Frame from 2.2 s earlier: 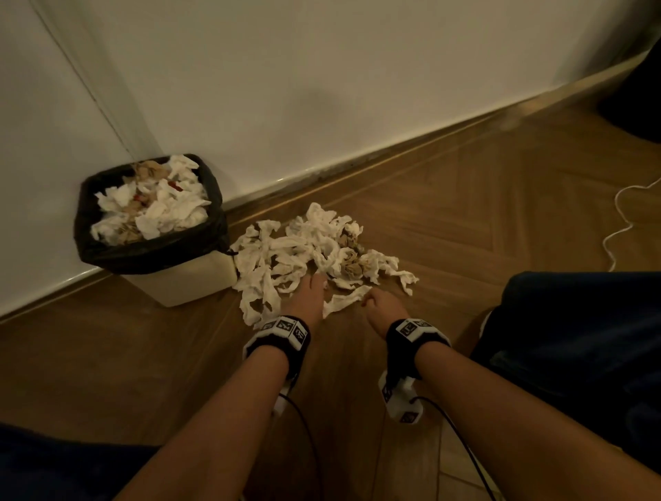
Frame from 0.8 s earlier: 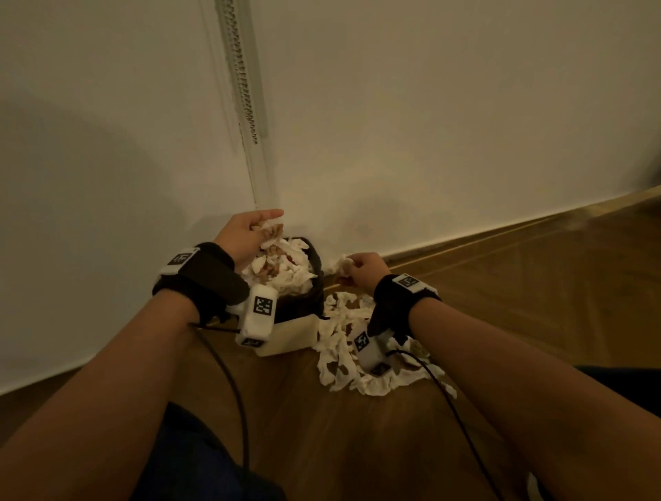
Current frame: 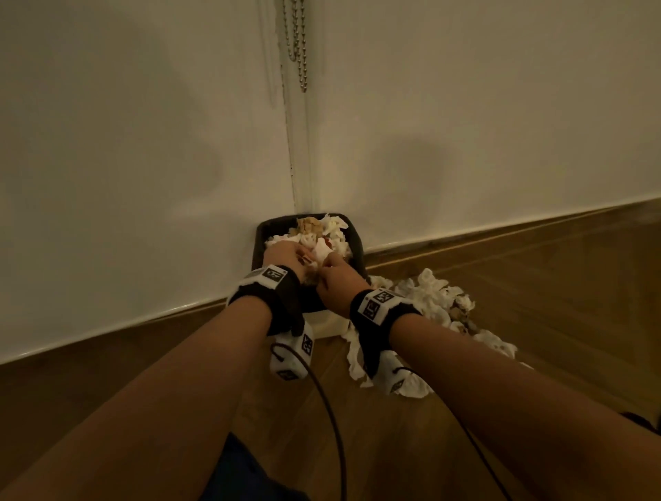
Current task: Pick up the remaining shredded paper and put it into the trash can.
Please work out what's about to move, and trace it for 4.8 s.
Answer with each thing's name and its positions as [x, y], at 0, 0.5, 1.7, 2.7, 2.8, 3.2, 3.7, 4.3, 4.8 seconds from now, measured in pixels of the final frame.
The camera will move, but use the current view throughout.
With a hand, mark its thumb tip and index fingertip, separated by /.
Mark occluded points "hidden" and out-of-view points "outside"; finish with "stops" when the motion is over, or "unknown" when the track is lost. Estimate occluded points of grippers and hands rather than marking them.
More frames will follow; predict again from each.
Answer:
crumpled white paper piece: hidden hidden [415, 382] [410, 376] [417, 374] [442, 379] [456, 394] [478, 382] [539, 314]
white paper shreds: hidden hidden hidden [358, 366] [358, 365] [361, 370] [368, 368] [385, 357] [414, 253]
twisted white paper strip: hidden hidden hidden hidden hidden [379, 376] [390, 384] [388, 391] [385, 391]
left hand: [313, 262]/[312, 256] [298, 271]/[292, 273] [381, 340]/[381, 341] [364, 372]/[352, 353] [363, 370]/[352, 348] [355, 370]/[355, 365] [363, 361]/[362, 359] [381, 358]/[395, 358] [421, 264]/[425, 254]
right hand: [319, 276]/[318, 278] [304, 309]/[305, 282] [422, 333]/[422, 328] [428, 381]/[425, 378] [429, 380]/[428, 364] [429, 380]/[435, 376] [449, 393]/[441, 382] [467, 392]/[458, 362] [514, 293]/[496, 272]

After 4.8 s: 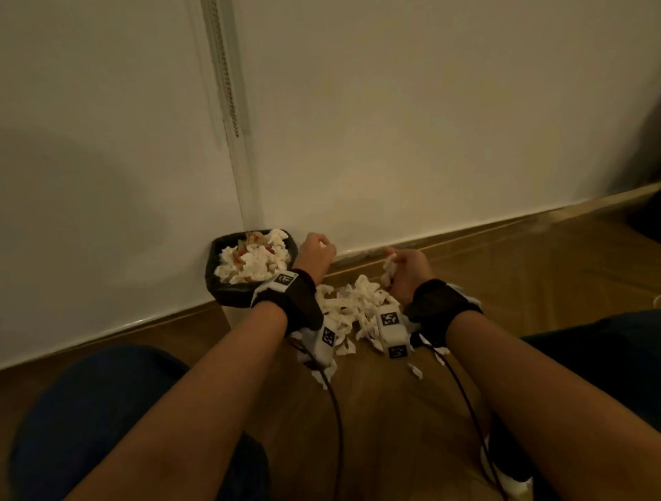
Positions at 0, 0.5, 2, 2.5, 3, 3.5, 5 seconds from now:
crumpled white paper piece: [389, 269] [339, 244] hidden hidden hidden hidden hidden
white paper shreds: [322, 244] [269, 237] hidden hidden hidden hidden hidden
left hand: [327, 251]/[331, 245] [262, 233]/[271, 225] [294, 259]/[295, 258] [329, 339]/[328, 326] [329, 379]/[333, 345] [323, 368]/[313, 363] [324, 348]/[332, 330]
right hand: [391, 266]/[380, 254] [332, 243]/[339, 235] [317, 270]/[305, 267] [365, 316]/[353, 316] [361, 344]/[347, 342] [354, 343]/[345, 342] [376, 345]/[365, 339]

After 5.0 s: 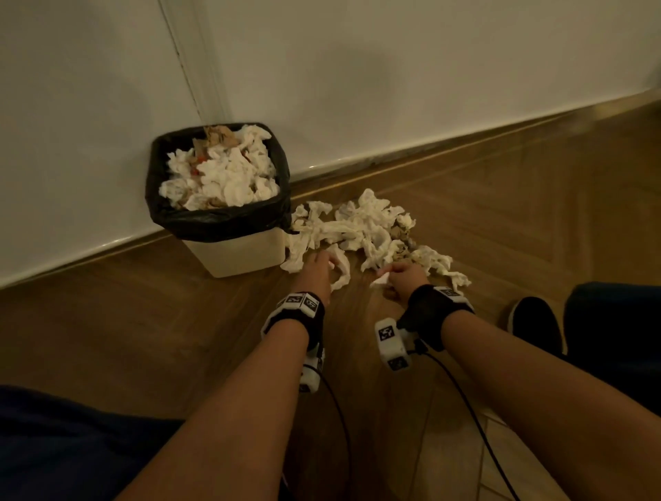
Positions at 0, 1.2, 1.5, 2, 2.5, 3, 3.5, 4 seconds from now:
twisted white paper strip: hidden [196, 155] [213, 158] [243, 156] hidden hidden hidden hidden
brownish crumpled paper wad: hidden hidden hidden hidden hidden [401, 257] [401, 272] [417, 262]
left hand: [325, 287]/[334, 265] [202, 153]/[209, 134] [223, 180]/[225, 142] [251, 147]/[257, 123] [327, 285]/[344, 252] [332, 285]/[343, 266] [340, 278]/[337, 268] [346, 278]/[357, 269]
right hand: [390, 282]/[377, 277] [288, 127]/[280, 147] [267, 127]/[262, 138] [349, 166]/[335, 165] [406, 257]/[390, 248] [391, 287]/[382, 261] [396, 279]/[404, 265] [411, 267]/[413, 255]

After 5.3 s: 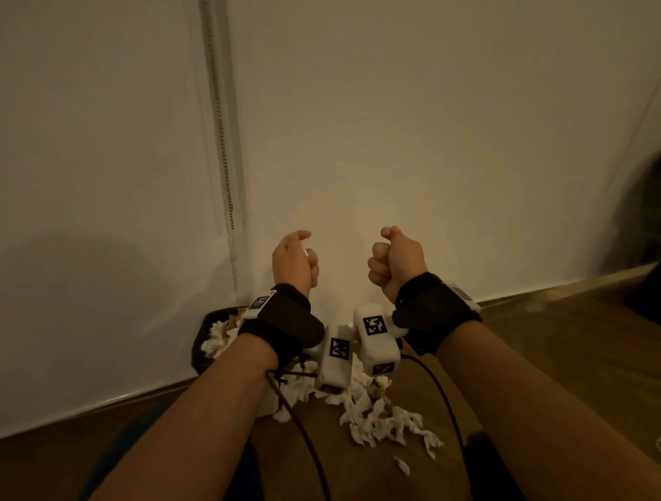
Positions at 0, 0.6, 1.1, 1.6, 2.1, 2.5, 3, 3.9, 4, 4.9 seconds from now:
curled white paper scrap: hidden [273, 255] [221, 266] [226, 288] hidden hidden hidden hidden hidden hidden
white paper wad: [423, 434] [423, 434] [423, 434] [423, 434] [423, 434] [423, 434] [423, 434] [423, 434] [423, 434] [401, 425]
left hand: [294, 238]/[310, 236] [283, 253]/[287, 234] [199, 237]/[221, 258] [216, 292]/[225, 279] [233, 331]/[230, 328] [233, 353]/[229, 354] [248, 340]/[238, 324] [373, 343]/[382, 331] [378, 355]/[387, 353] [367, 429]/[372, 417]
right hand: [393, 236]/[384, 238] [381, 199]/[352, 231] [313, 222]/[302, 244] [264, 297]/[261, 292] [250, 342]/[249, 339] [241, 360]/[243, 355] [249, 340]/[252, 349] [397, 336]/[393, 337] [414, 361]/[411, 358] [401, 472]/[398, 412]

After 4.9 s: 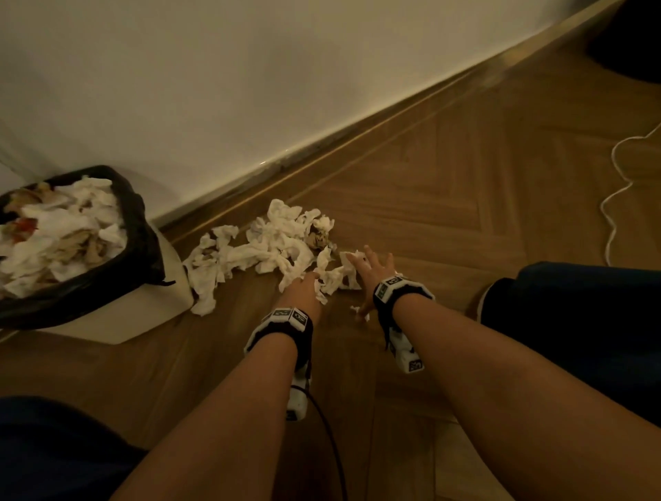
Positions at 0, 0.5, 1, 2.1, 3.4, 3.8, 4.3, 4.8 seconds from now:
white paper wad: [352, 271] [372, 289] [392, 286] [410, 284] [165, 200] [32, 240] [42, 254] hidden
small bunch of white paper shreds: [329, 279] [331, 275] [343, 273] [353, 257] [73, 197] outside outside hidden
left hand: [313, 292]/[317, 275] [317, 297]/[326, 287] [327, 285]/[332, 257] [350, 248]/[352, 251] [68, 194]/[80, 174] [4, 239]/[4, 227] [38, 273]/[54, 294] [21, 259]/[30, 260]
right hand: [359, 319]/[346, 257] [382, 288]/[381, 283] [399, 284]/[391, 278] [412, 270]/[402, 276] [197, 197]/[189, 183] [65, 220]/[71, 217] [65, 309]/[72, 282] [75, 278]/[53, 260]

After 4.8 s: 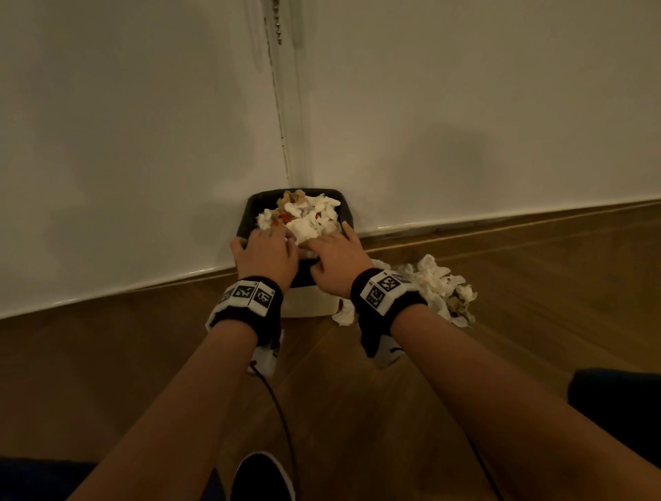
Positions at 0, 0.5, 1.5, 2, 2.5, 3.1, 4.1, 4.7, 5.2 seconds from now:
long white paper strip: hidden hidden [437, 328] [466, 329] [458, 345] [481, 340] [433, 235] [315, 193] hidden
handful of white paper shreds: hidden hidden [414, 307] [421, 331] [404, 325] [403, 330] [372, 232] [273, 189] hidden
left hand: [290, 238]/[287, 239] [399, 252]/[397, 254] [416, 335]/[435, 309] [420, 343]/[415, 339] [403, 319]/[404, 318] [400, 303]/[408, 312] [364, 207]/[366, 188] [261, 189]/[264, 173] [274, 212]/[269, 215]
right hand: [312, 263]/[301, 245] [405, 265]/[401, 264] [422, 351]/[437, 329] [468, 348]/[465, 345] [475, 329]/[462, 327] [477, 331]/[477, 331] [433, 244]/[435, 228] [312, 192]/[311, 192] [281, 207]/[284, 219]

